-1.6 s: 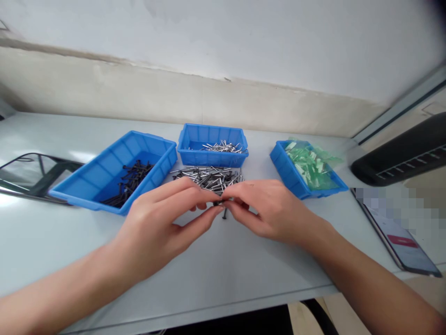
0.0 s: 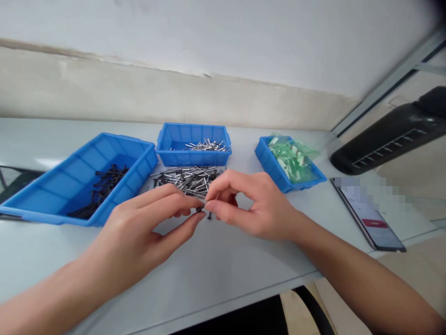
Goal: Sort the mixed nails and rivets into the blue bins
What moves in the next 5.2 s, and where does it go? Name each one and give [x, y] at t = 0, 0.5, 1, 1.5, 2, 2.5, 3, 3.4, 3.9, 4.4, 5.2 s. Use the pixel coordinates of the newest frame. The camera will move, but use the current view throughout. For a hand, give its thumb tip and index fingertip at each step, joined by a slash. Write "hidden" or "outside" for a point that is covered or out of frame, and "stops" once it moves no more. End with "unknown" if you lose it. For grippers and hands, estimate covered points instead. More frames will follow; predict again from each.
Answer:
black screw: [201, 208] [200, 207] [198, 210] [197, 202] [201, 202] [199, 212] [199, 199] [196, 202] [197, 201] [199, 207] [200, 203]
left hand: [195, 213]/[199, 216] [194, 213]/[197, 216] [194, 214]/[197, 212] [191, 208]/[194, 207] [193, 210]/[198, 209] [194, 215]/[200, 215] [193, 206]/[193, 204] [192, 208]/[195, 206] [191, 208]/[194, 207] [196, 212]/[199, 213] [195, 212]/[197, 214]
right hand: [208, 211]/[209, 207] [210, 212]/[207, 207] [203, 220]/[196, 218] [206, 213]/[202, 210] [209, 210]/[209, 205] [206, 220]/[203, 217] [213, 203]/[211, 201] [204, 217]/[200, 215] [206, 214]/[204, 210] [207, 214]/[204, 210] [208, 208]/[206, 205]

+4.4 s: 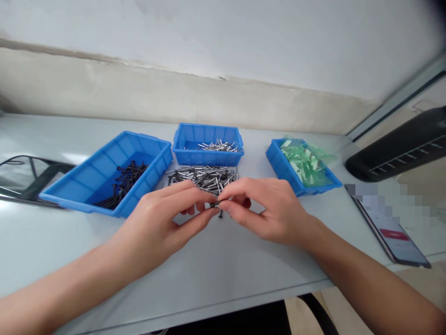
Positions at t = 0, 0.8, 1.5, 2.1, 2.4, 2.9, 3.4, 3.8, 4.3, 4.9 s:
left hand: [212, 208]/[215, 210] [212, 208]/[213, 210] [214, 213]/[212, 211] [213, 216]/[212, 214] [210, 207]/[212, 206] [210, 204]/[212, 204] [210, 206]/[214, 210] [212, 204]/[213, 209] [210, 208]/[211, 202] [213, 228]/[219, 226]
right hand: [225, 211]/[221, 207] [225, 205]/[222, 202] [219, 210]/[213, 216] [219, 211]/[214, 217] [223, 204]/[217, 203] [224, 201]/[217, 200] [219, 216]/[216, 211] [220, 224]/[207, 210] [230, 208]/[215, 205] [234, 180]/[218, 162]

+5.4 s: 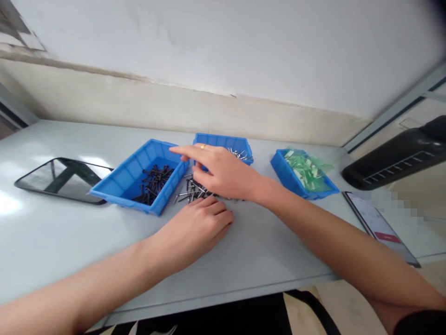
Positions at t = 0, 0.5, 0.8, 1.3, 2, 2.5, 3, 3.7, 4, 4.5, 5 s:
black screw: [236, 202] [234, 195] [237, 191] [236, 192] [237, 194] [234, 202] [235, 195] [237, 204] [238, 197] stops
left hand: [227, 223]/[228, 228] [229, 198]/[232, 201] [231, 196]/[232, 197] [232, 198]/[232, 200] [233, 200]/[233, 203] [232, 206]/[235, 204] [229, 201]/[230, 200] [235, 208]/[233, 214] [234, 204]/[233, 206] [232, 202]/[232, 202] [229, 201]/[229, 201]
right hand: [201, 167]/[172, 153] [244, 191]/[233, 185] [244, 194]/[238, 195] [243, 197]/[239, 193] [249, 199]/[242, 199] [239, 203]/[233, 206] [246, 198]/[241, 198] [247, 205]/[241, 208] [250, 201]/[243, 200] [244, 200]/[238, 201] [245, 199]/[241, 200]

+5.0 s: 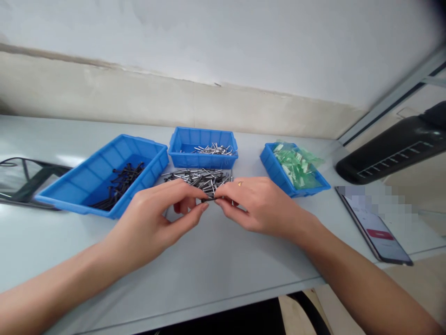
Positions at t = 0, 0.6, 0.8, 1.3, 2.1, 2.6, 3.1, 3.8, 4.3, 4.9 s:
black screw: [208, 199] [208, 206] [208, 208] [208, 202] [210, 201] [209, 207] [208, 200] [208, 202] [209, 209] [206, 200]
left hand: [202, 205]/[203, 205] [205, 212]/[206, 214] [205, 211]/[207, 215] [203, 206]/[204, 206] [204, 208]/[203, 210] [204, 213]/[204, 218] [202, 204]/[202, 208] [202, 207]/[204, 207] [204, 213]/[203, 218] [203, 205]/[200, 207]
right hand: [221, 202]/[218, 203] [219, 210]/[215, 209] [220, 210]/[215, 210] [218, 204]/[215, 205] [222, 204]/[218, 203] [219, 214]/[214, 212] [220, 205]/[217, 206] [220, 204]/[217, 204] [218, 212]/[214, 210] [219, 203]/[214, 200]

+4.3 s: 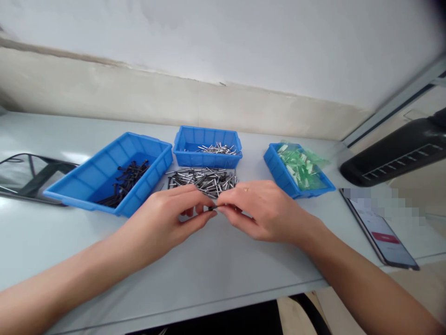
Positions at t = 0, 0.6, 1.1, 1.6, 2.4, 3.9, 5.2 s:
black screw: [213, 208] [211, 199] [214, 204] [211, 207] [212, 202] [214, 198] [213, 207]
left hand: [209, 212]/[207, 217] [209, 204]/[205, 206] [207, 207]/[210, 207] [207, 211]/[202, 218] [208, 204]/[206, 208] [206, 203]/[208, 202] [208, 209]/[208, 213]
right hand: [223, 211]/[219, 209] [224, 202]/[218, 200] [219, 209]/[220, 211] [222, 209]/[217, 208] [222, 207]/[225, 212] [225, 201]/[222, 203] [226, 210]/[221, 212]

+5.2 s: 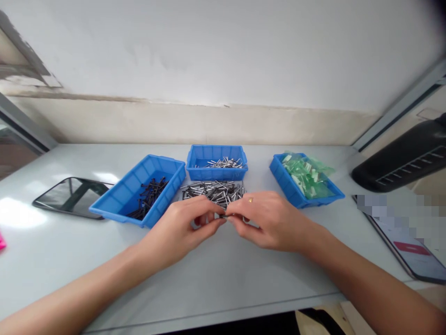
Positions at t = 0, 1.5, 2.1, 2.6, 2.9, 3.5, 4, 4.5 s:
black screw: [224, 216] [223, 217] [207, 204] hidden hidden hidden hidden hidden
left hand: [220, 219]/[220, 222] [219, 222]/[216, 229] [209, 208]/[207, 205] [161, 177]/[156, 185] [192, 209]/[193, 210] [199, 214]/[211, 208] [208, 213]/[208, 212] [214, 211]/[213, 209]
right hand: [235, 218]/[231, 221] [233, 223]/[229, 224] [243, 196]/[233, 181] [235, 208]/[223, 194] [234, 208]/[224, 198] [233, 213]/[226, 208] [233, 214]/[227, 209] [234, 208]/[231, 209]

